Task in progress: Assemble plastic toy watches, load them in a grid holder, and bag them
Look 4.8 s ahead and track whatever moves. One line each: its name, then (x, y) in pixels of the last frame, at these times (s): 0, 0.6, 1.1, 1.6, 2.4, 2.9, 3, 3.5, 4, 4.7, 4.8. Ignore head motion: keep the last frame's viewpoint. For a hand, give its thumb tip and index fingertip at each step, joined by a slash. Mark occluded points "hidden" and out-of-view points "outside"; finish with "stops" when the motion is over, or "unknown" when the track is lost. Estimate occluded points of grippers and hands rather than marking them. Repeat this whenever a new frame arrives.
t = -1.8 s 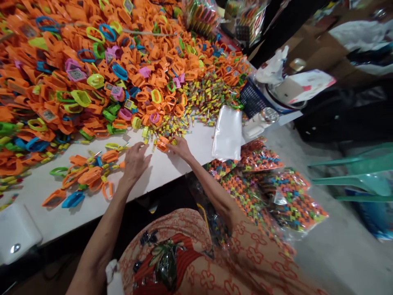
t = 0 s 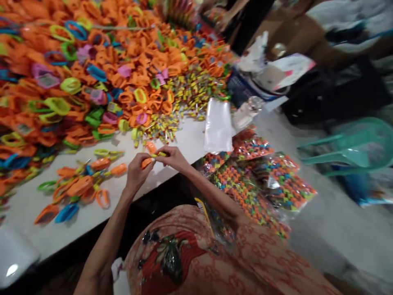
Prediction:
orange toy watch: (146, 162) (144, 167) (144, 178) (134, 175) (118, 170) (118, 170) (118, 170) (118, 170) (118, 170) hidden hidden
orange toy watch: (151, 148) (151, 148) (151, 148) (150, 151) (145, 161) (141, 171) (141, 172) (143, 176) (144, 182) (121, 171) (121, 171)
yellow candy tube: (160, 154) (151, 161) (153, 175) hidden hidden hidden hidden hidden hidden hidden hidden
yellow candy tube: hidden (159, 157) (158, 165) (154, 152) (155, 156) (145, 163) (146, 164) (147, 169) (150, 172) hidden hidden
left hand: (151, 160)/(149, 159) (151, 166)/(148, 161) (152, 178)/(148, 181) (139, 163)/(138, 149) (147, 158)/(145, 157) (143, 168)/(143, 169) (143, 169)/(144, 170) (145, 173)/(143, 176) (151, 175)/(146, 181) (116, 153)/(111, 149) (126, 145)/(122, 141)
right hand: (150, 156)/(154, 156) (152, 164)/(150, 161) (151, 177)/(155, 174) (151, 155)/(155, 156) (151, 159)/(153, 161) (145, 163)/(145, 162) (146, 164)/(145, 164) (149, 169)/(146, 170) (150, 173)/(148, 174) (140, 146)/(145, 142) (140, 146)/(144, 141)

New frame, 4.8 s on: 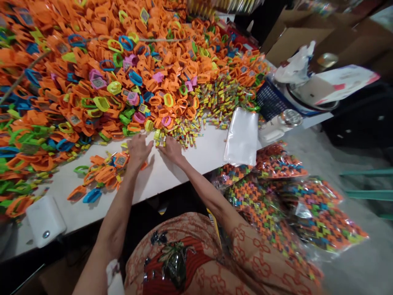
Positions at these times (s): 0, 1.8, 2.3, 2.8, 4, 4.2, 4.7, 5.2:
yellow toy watch: (157, 136) hidden hidden (167, 163) (156, 176) (153, 177) (151, 174) (148, 175)
yellow candy tube: hidden hidden hidden (171, 157) (164, 170) (161, 170) (158, 168) (154, 170)

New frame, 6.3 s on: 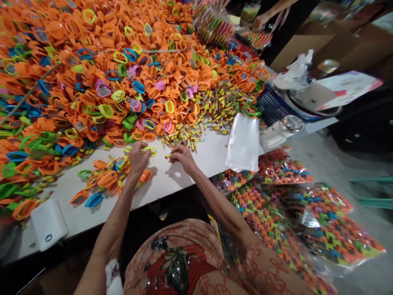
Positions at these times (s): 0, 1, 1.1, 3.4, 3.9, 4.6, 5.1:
yellow toy watch: (149, 152) (149, 164) (152, 165) hidden hidden hidden hidden
orange toy watch: hidden hidden hidden hidden (144, 153) (149, 170) (151, 174)
yellow candy tube: (168, 156) (160, 163) (161, 161) hidden hidden hidden hidden
yellow candy tube: hidden hidden hidden hidden (163, 147) (155, 163) (158, 167)
left hand: (148, 150)/(147, 147) (154, 162)/(152, 159) (154, 165)/(156, 161) unknown
right hand: (169, 156)/(172, 153) (161, 163)/(160, 161) (161, 162)/(161, 160) unknown

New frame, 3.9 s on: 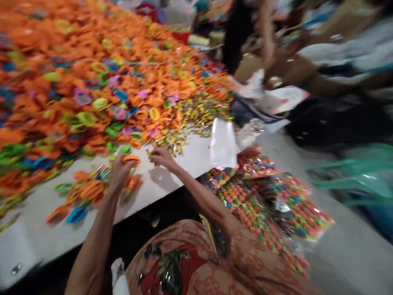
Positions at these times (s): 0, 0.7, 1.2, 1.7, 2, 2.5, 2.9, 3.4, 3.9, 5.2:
orange toy watch: (131, 161) (137, 177) (139, 181) (136, 184) (131, 187) hidden hidden hidden hidden hidden
green toy watch: (125, 150) (125, 150) (125, 150) (125, 150) (125, 150) (138, 159) (141, 173) (133, 174) (133, 176) (136, 186)
yellow candy tube: (149, 153) (143, 169) (146, 173) (143, 176) hidden hidden hidden hidden hidden hidden
yellow candy tube: hidden hidden hidden hidden hidden hidden hidden (148, 159) (143, 171) (142, 183)
left hand: (137, 161)/(134, 160) (139, 177)/(143, 175) (141, 183)/(144, 184) (144, 178)/(137, 186) (125, 175)/(119, 173) (121, 178)/(122, 169) (140, 175)/(139, 171) (136, 173)/(132, 171) (142, 175)/(137, 175) (146, 187)/(140, 191)
right hand: (147, 159)/(148, 160) (144, 167)/(144, 169) (145, 170)/(146, 173) (142, 174)/(142, 176) (130, 157)/(130, 155) (143, 162)/(143, 163) (147, 172)/(143, 172) (150, 161)/(151, 162) (143, 171)/(143, 173) (145, 183)/(146, 185)

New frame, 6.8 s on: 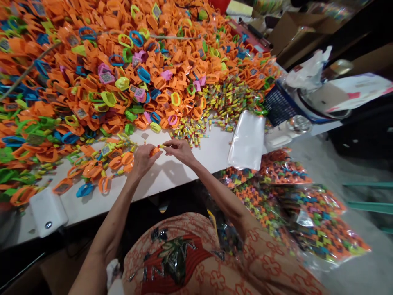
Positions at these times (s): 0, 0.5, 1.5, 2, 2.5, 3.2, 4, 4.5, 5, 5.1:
orange toy watch: (155, 152) (155, 157) (147, 162) hidden hidden (138, 151) stops
yellow toy watch: (156, 127) (156, 127) (156, 127) (158, 133) (159, 139) (161, 158) (159, 163) (152, 162) (154, 166) (152, 167)
yellow candy tube: (162, 147) (162, 153) (155, 158) hidden hidden hidden hidden hidden hidden hidden
yellow candy tube: hidden hidden hidden hidden (176, 132) (169, 153) (166, 161) (158, 160) (160, 165) (159, 166)
left hand: (159, 150)/(155, 152) (160, 155)/(156, 157) (151, 163)/(147, 164) unknown

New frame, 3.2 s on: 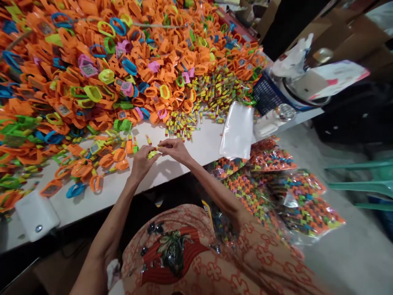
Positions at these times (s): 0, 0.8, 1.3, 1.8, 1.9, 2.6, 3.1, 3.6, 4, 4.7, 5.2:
yellow toy watch: (152, 153) (150, 159) (143, 158) (145, 162) (144, 163) (129, 157) (120, 154) stops
green toy watch: hidden hidden hidden hidden hidden (137, 154) (142, 149) (146, 155) (147, 158) (139, 153) (139, 153)
yellow candy tube: (160, 147) (157, 156) (149, 155) (151, 160) (150, 161) hidden hidden hidden hidden hidden hidden
yellow candy tube: (149, 140) (149, 140) (149, 140) (149, 140) (149, 140) (149, 142) (148, 143) (149, 150) (152, 152) hidden hidden
left hand: (159, 153)/(155, 151) (158, 159)/(155, 160) (151, 157)/(149, 156) (153, 162)/(150, 163) (151, 163)/(148, 164) (131, 127)/(128, 128) (146, 148)/(145, 148) (151, 153)/(149, 152) (152, 157)/(151, 158) (141, 134)/(136, 127) (151, 127)/(148, 125)
right hand: (156, 149)/(156, 148) (156, 155)/(156, 157) (148, 153)/(148, 155) (148, 159)/(150, 161) (146, 158)/(148, 160) (153, 142)/(152, 143) (145, 146)/(145, 147) (149, 151)/(147, 152) (148, 155)/(152, 155) (167, 131)/(161, 131) (163, 128)/(164, 128)

